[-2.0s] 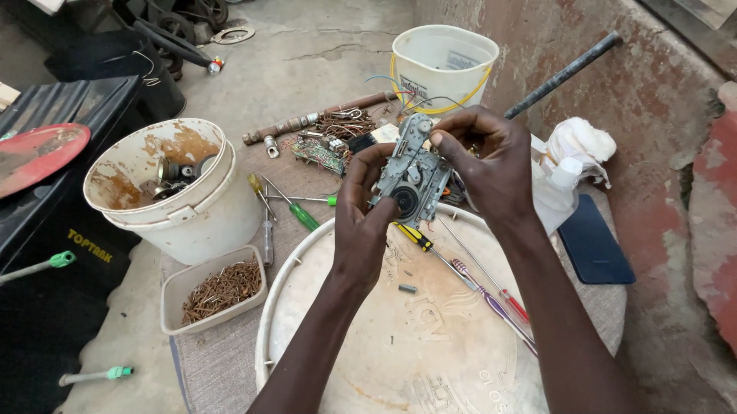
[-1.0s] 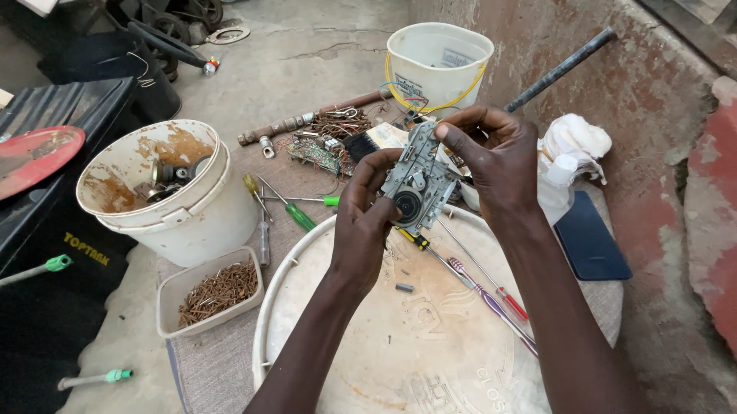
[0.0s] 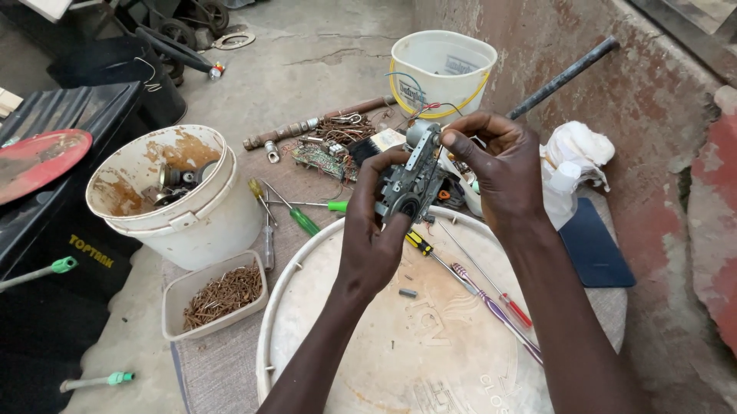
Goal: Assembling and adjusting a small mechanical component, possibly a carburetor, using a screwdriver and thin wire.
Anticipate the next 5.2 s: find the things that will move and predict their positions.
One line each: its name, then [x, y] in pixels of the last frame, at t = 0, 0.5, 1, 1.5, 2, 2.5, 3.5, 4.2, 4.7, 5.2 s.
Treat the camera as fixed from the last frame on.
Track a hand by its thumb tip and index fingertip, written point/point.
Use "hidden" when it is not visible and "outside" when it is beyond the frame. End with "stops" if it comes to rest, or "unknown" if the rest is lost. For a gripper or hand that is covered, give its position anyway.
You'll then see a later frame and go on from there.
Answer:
grey metal cassette mechanism with black flywheel and wires: [416, 178] [413, 174] [414, 171] [419, 172] [414, 170] [418, 171] [405, 173] [403, 174] [398, 167] [399, 168]
left hand: [400, 220]/[405, 160] [403, 210]/[408, 155] [400, 222]/[412, 152] [402, 227]/[415, 153] [396, 223]/[406, 152] [395, 223]/[411, 156] [391, 214]/[393, 157] [387, 188]/[380, 148] [386, 195]/[375, 145] [390, 189]/[370, 143]
right hand: [439, 136]/[445, 131] [442, 137]/[450, 129] [450, 134]/[451, 130] [460, 130]/[458, 131] [445, 134]/[452, 136] [446, 132]/[455, 134] [439, 134]/[438, 134] [436, 142]/[415, 127] [444, 141]/[421, 122] [459, 128]/[438, 106]

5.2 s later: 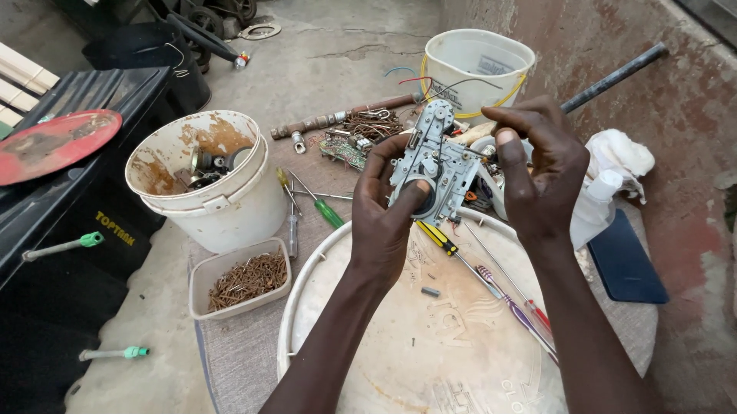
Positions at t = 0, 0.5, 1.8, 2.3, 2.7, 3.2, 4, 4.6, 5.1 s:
grey metal cassette mechanism with black flywheel and wires: [435, 164] [438, 163] [404, 133] [399, 135] [397, 136] [398, 139] [398, 138] [405, 146] [435, 155]
left hand: [425, 185]/[407, 138] [437, 198]/[413, 137] [373, 138]/[374, 115] [374, 138]/[376, 114] [373, 142]/[376, 118] [374, 146]/[376, 122] [372, 144]/[373, 120] [377, 141]/[382, 124] [429, 160]/[417, 128]
right hand: [505, 127]/[484, 104] [510, 124]/[492, 100] [428, 165]/[417, 138] [404, 186]/[392, 157] [393, 194]/[385, 172] [396, 191]/[390, 177] [400, 180]/[400, 183] [447, 143]/[441, 141] [455, 142]/[448, 155]

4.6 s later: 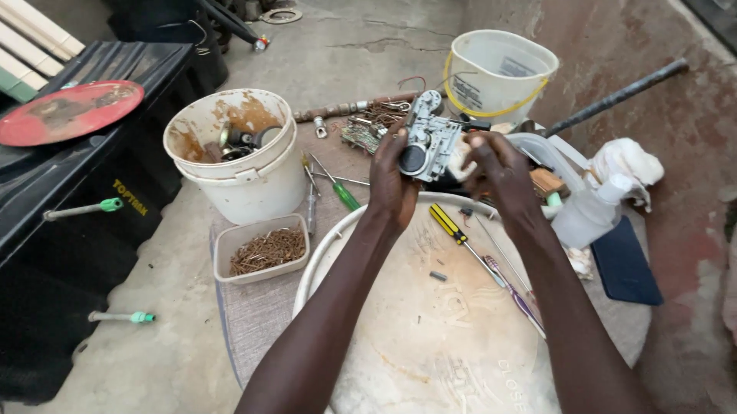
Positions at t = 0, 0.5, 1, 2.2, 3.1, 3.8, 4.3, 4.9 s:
grey metal cassette mechanism with black flywheel and wires: [430, 140] [459, 151] [471, 149] [464, 148] [454, 152] [448, 154] [452, 145] [421, 139]
left hand: [404, 134]/[409, 118] [453, 155]/[444, 124] [449, 169]/[441, 127] [439, 166]/[417, 119] [452, 182]/[418, 127] [440, 170]/[394, 117] [466, 194]/[428, 130] [424, 173]/[394, 129]
right hand: [472, 140]/[464, 138] [480, 140]/[472, 151] [496, 137]/[496, 157] [490, 137]/[476, 141] [479, 143]/[468, 142] [468, 143]/[458, 139] [477, 135]/[466, 135] [488, 140]/[487, 130]

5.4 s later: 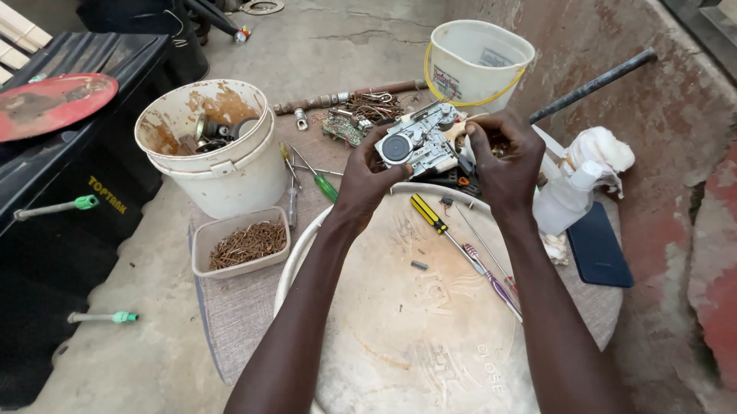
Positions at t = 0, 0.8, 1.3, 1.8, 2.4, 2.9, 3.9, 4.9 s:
grey metal cassette mechanism with black flywheel and wires: [419, 140] [420, 143] [420, 144] [418, 144] [420, 147] [417, 143] [412, 117] [423, 118]
left hand: [410, 169]/[398, 125] [413, 176]/[401, 132] [415, 178]/[402, 135] [413, 175]/[400, 133] [415, 179]/[405, 134] [410, 172]/[396, 129] [413, 149]/[392, 104] [409, 134]/[399, 97]
right hand: [468, 123]/[468, 115] [476, 132]/[452, 112] [479, 132]/[445, 117] [476, 137]/[449, 118] [479, 140]/[452, 119] [471, 140]/[443, 121] [439, 141]/[442, 107] [449, 138]/[455, 108]

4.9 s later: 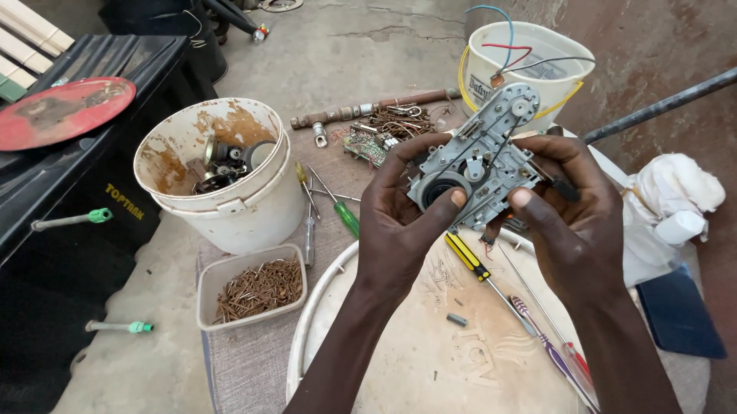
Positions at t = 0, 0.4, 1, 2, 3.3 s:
grey metal cassette mechanism with black flywheel and wires: [478, 167] [482, 164] [480, 168] [457, 187] [399, 339]
left hand: [462, 192]/[447, 140] [468, 204]/[450, 137] [442, 201]/[448, 142] [441, 194]/[423, 166] [384, 361]/[372, 315]
right hand: [513, 193]/[518, 149] [522, 191]/[521, 148] [515, 195]/[518, 152] [536, 197]/[524, 172] [505, 243]/[497, 239]

